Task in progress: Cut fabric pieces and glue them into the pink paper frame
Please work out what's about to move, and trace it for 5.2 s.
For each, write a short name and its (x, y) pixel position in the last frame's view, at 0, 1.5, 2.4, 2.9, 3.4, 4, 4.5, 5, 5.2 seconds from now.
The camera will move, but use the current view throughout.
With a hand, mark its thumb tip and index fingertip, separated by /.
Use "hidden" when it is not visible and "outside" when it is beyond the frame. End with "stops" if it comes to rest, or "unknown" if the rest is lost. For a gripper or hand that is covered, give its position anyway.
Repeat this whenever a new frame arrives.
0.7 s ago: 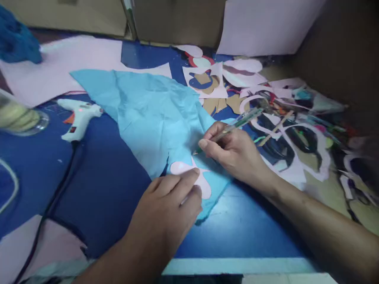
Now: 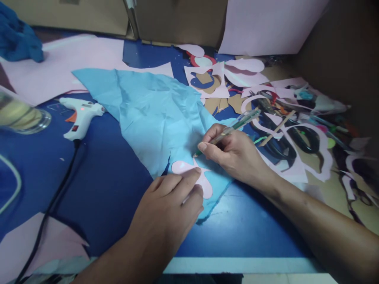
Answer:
right hand: (198, 145)/(205, 153) (197, 151)/(203, 158) (196, 145)/(205, 156) (193, 154)/(204, 157) (192, 158)/(200, 159) (193, 159)/(201, 160) (198, 155)/(207, 159) stops

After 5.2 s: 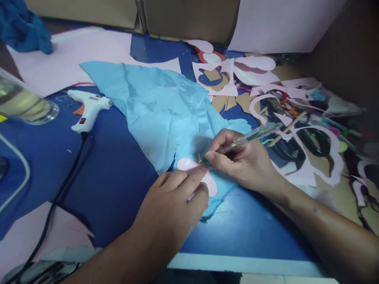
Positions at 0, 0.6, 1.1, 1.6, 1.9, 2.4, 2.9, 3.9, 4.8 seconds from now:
right hand: (204, 154)/(212, 158) (201, 155)/(210, 158) (201, 154)/(210, 157) (200, 155)/(208, 156) (198, 155)/(207, 157) (199, 155)/(205, 158) (201, 154)/(208, 158) (202, 156)/(211, 158) (204, 153)/(213, 157)

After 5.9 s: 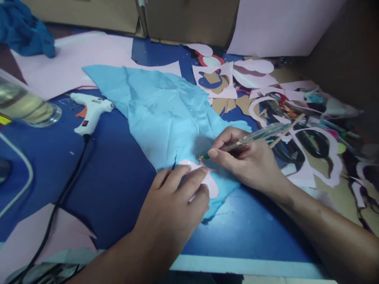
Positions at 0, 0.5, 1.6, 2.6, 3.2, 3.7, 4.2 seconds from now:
left hand: (202, 199)/(204, 192) (203, 199)/(204, 192) (203, 200)/(206, 192) (199, 202)/(205, 188) (204, 206)/(207, 191) (208, 214)/(210, 191) (212, 214)/(206, 192)
right hand: (206, 151)/(215, 156) (200, 150)/(208, 156) (219, 150)/(227, 155) (251, 200)/(237, 190) (248, 203)/(244, 198) (210, 169)/(217, 184) (182, 150)/(193, 164)

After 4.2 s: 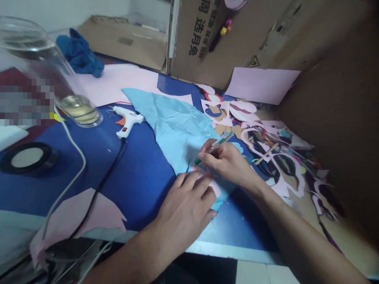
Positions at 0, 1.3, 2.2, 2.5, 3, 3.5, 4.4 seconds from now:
right hand: (199, 155)/(206, 166) (200, 156)/(206, 167) (203, 154)/(211, 166) (204, 154)/(211, 167) (207, 154)/(212, 163) (203, 155)/(206, 162) (207, 156)/(211, 161)

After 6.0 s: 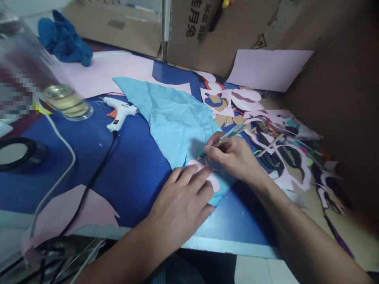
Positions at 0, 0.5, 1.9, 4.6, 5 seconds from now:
left hand: (214, 205)/(211, 187) (214, 205)/(211, 187) (213, 205)/(211, 187) (195, 175)/(212, 178) (189, 168)/(204, 179)
right hand: (206, 148)/(209, 155) (208, 149)/(211, 154) (212, 150)/(215, 155) (226, 195)/(215, 186) (226, 195)/(215, 187)

